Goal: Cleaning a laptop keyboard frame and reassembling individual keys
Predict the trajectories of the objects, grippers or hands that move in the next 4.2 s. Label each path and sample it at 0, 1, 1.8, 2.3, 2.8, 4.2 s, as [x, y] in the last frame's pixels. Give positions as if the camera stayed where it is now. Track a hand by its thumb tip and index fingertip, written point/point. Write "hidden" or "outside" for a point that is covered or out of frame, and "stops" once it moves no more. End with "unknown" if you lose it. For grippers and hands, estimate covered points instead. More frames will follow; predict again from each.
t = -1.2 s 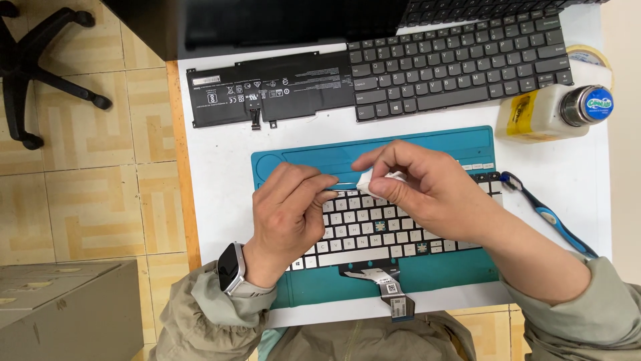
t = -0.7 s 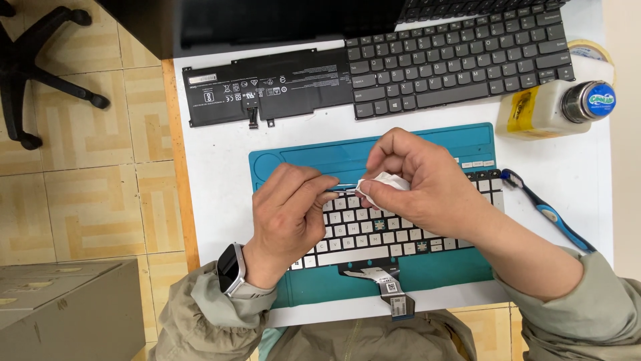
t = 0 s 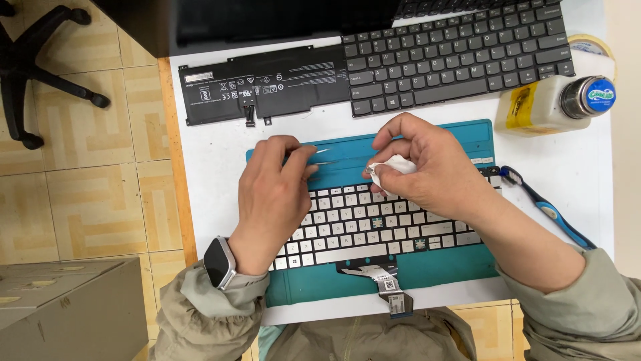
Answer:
metal tweezers: [314, 157] [291, 152] stops
white tissue: [393, 168] [393, 187] [402, 199] [420, 142] [383, 130] [383, 130]
small silver keycap: hidden hidden [368, 194] [367, 194] [362, 186] [306, 185]
blue and white toothbrush: [548, 209] [548, 209] [548, 209] [548, 209] [548, 209] [519, 213]
left hand: [302, 159]/[309, 150] [366, 198]/[372, 191] [362, 192]/[366, 194] [365, 194]/[363, 194] [358, 187]/[358, 185] [304, 183]/[302, 183]
right hand: [380, 173]/[377, 152] [373, 193]/[376, 168] [387, 195]/[379, 158] [404, 135]/[412, 120] [381, 182]/[372, 166] [515, 212]/[517, 204]

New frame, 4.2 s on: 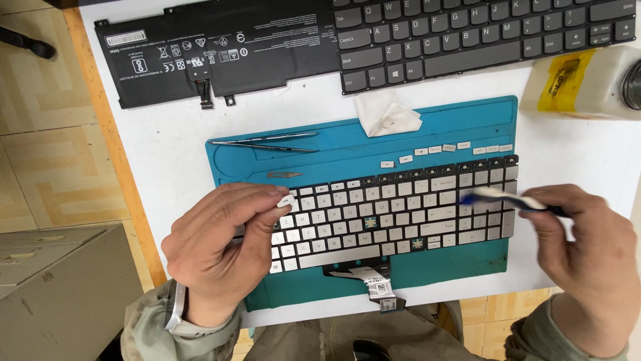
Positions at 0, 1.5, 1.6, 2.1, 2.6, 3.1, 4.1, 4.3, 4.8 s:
small silver keycap: [285, 201] [299, 188] [299, 189] [301, 187] [304, 186] [307, 188] [334, 222] [333, 227] [391, 181]
blue and white toothbrush: [536, 205] [458, 173] [457, 174] [453, 173] [449, 178] [571, 176] [577, 184] stops
left hand: [282, 197]/[279, 197] [288, 187]/[291, 189] [290, 188]/[292, 187] [292, 186]/[295, 185] [297, 188]/[297, 185] [301, 186]/[302, 189] [326, 213]/[326, 218] [330, 214]/[333, 219] [323, 212]/[324, 218]
right hand: [533, 206]/[536, 195] [491, 167]/[473, 180] [491, 168]/[470, 183] [485, 167]/[462, 179] [475, 172]/[454, 181] [561, 177]/[573, 165] [340, 228]/[339, 222] [341, 233]/[341, 230] [402, 185]/[408, 179]

